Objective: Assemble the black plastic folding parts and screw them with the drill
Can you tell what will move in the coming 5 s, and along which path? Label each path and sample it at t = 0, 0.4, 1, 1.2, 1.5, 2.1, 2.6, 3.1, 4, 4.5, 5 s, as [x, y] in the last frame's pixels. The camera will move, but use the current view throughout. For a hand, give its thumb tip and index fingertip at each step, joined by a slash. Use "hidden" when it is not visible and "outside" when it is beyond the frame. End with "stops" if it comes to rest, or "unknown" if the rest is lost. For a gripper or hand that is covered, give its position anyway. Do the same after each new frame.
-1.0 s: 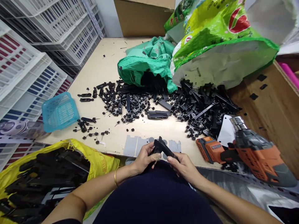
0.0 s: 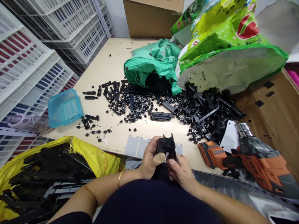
black folding stand assembly: [166, 149] [172, 144] [164, 126] [166, 125] [165, 121] [162, 123] stops
black plastic channel bar: hidden hidden hidden hidden [189, 87] [169, 139] [171, 141] [171, 142] [168, 144] stops
short black plastic link: hidden hidden hidden hidden hidden [121, 104] [153, 139] [160, 138] [162, 141] stops
left hand: [165, 154]/[166, 140] [176, 151]/[173, 135] [172, 136]/[174, 124] [170, 130]/[169, 117] [171, 127]/[171, 114] [122, 108]/[120, 102] [153, 138]/[153, 134] [161, 142]/[162, 133] [163, 142]/[164, 139] [164, 143]/[165, 139] [163, 140]/[164, 137]
right hand: [172, 156]/[174, 164] [165, 141]/[156, 138] [168, 107]/[170, 104] [168, 105]/[172, 104] [183, 93]/[190, 92] [171, 142]/[173, 141] [172, 148]/[173, 147] [170, 147]/[175, 142] [168, 148]/[168, 140] stops

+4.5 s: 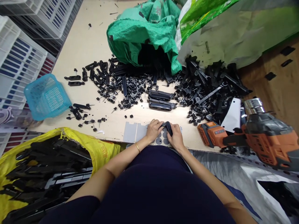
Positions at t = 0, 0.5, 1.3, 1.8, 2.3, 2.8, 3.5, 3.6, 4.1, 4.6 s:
short black plastic link: [163, 125] [164, 125] [165, 123] [164, 124] [166, 125] [165, 126] [155, 121] hidden hidden hidden
long black plastic arm with flared end: hidden hidden hidden hidden [211, 93] [211, 93] [204, 107] [203, 109] [191, 114] [185, 112]
left hand: [164, 127]/[165, 123] [163, 124]/[164, 121] [164, 125]/[165, 122] [166, 127]/[168, 123] [167, 122]/[169, 119] [167, 125]/[169, 121] [157, 122]/[159, 113] [161, 126]/[164, 119] [170, 128]/[170, 123] [167, 131]/[167, 124]

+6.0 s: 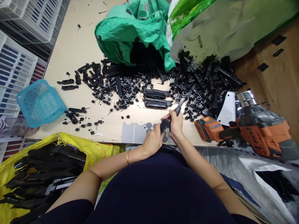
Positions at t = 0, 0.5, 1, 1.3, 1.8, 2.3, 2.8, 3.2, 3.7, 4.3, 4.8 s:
black plastic channel bar: [163, 126] [165, 126] [161, 124] [162, 124] [162, 126] [158, 122] [158, 122] [158, 122] [159, 123] [161, 123] [162, 122]
short black plastic link: hidden hidden hidden hidden hidden [149, 127] [148, 128] [149, 128] [148, 128] [150, 133] [156, 140]
long black plastic arm with flared end: [178, 110] [180, 110] [178, 124] [180, 123] [183, 127] [180, 128] [182, 129] [182, 129] [183, 129] [184, 128] [188, 110]
left hand: [162, 133]/[161, 126] [161, 133]/[162, 126] [156, 123]/[162, 120] [160, 127]/[163, 121] [161, 127]/[165, 123] [139, 103]/[145, 100] [141, 105]/[141, 104] [145, 115]/[145, 114] [146, 120]/[147, 118] [156, 125]/[156, 120] [163, 126]/[160, 126]
right hand: [170, 109]/[173, 111] [171, 108]/[173, 112] [173, 128]/[176, 132] [166, 128]/[165, 121] [169, 127]/[168, 122] [180, 102]/[181, 100] [173, 122]/[173, 120] [170, 127]/[166, 121] [169, 130]/[169, 120] [170, 129]/[168, 120] [185, 117]/[180, 113]

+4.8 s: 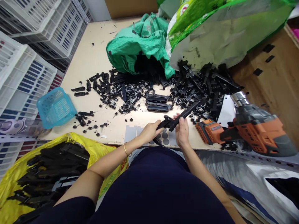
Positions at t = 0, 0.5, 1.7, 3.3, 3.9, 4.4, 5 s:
black plastic channel bar: [163, 124] [164, 127] [159, 133] [166, 128] [162, 118] [163, 111] [159, 111]
long black plastic arm with flared end: [187, 113] [181, 106] [173, 107] [175, 130] hidden hidden hidden
left hand: [163, 128]/[161, 128] [167, 132]/[166, 133] [160, 118]/[168, 120] [172, 134]/[173, 125] [168, 123]/[171, 113] [171, 115]/[172, 100] [117, 97]/[115, 93]
right hand: [183, 118]/[179, 116] [173, 107]/[171, 117] [164, 110]/[161, 120] [176, 126]/[165, 130] [198, 76]/[199, 69] [202, 78]/[205, 71] [153, 79]/[153, 75]

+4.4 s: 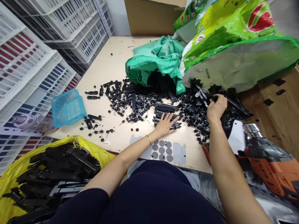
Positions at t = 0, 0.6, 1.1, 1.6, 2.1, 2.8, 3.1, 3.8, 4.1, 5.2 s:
black plastic channel bar: hidden [163, 92] [177, 112] [174, 147] [175, 135] [174, 145] [173, 144] [174, 145] stops
short black plastic link: hidden hidden hidden [154, 141] [157, 141] [162, 138] [164, 144] [167, 142] [169, 141] hidden
left hand: [177, 131]/[179, 117] [126, 106]/[125, 102] [122, 104]/[123, 101] [154, 142]/[158, 136] [160, 142]/[158, 133] [160, 144]/[162, 135] [163, 146]/[163, 141] [169, 143]/[168, 141] [169, 143]/[169, 139] [171, 141]/[172, 138]
right hand: [210, 101]/[214, 94] [162, 94]/[162, 90] [186, 116]/[184, 113] [179, 153]/[180, 149] [180, 139]/[186, 131] [175, 150]/[175, 139] [173, 147]/[173, 138] stops

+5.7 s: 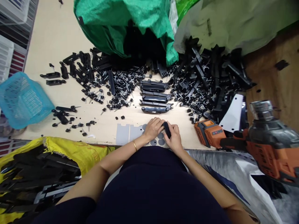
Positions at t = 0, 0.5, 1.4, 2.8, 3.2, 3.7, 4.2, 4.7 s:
black plastic channel bar: [167, 129] [162, 131] [152, 126] [166, 136] [160, 125] [152, 125] [151, 124] [154, 123]
short black plastic link: hidden [151, 125] hidden [162, 164] [148, 141] [145, 138] [143, 134] [141, 131]
long black plastic arm with flared end: hidden [203, 72] [182, 131] [184, 131] [189, 129] [177, 131] [169, 132] [169, 132]
left hand: [163, 125]/[164, 122] [153, 124]/[154, 117] [143, 129]/[145, 126] [165, 143]/[167, 137] [157, 130]/[161, 124] [156, 129]/[160, 123] [159, 129]/[162, 122] [123, 114]/[127, 109]
right hand: [165, 131]/[165, 120] [202, 75]/[204, 75] [182, 123]/[183, 122] [174, 120]/[174, 125] [177, 118]/[172, 123] [162, 131]/[160, 123] [174, 116]/[172, 111] [184, 107]/[185, 104]

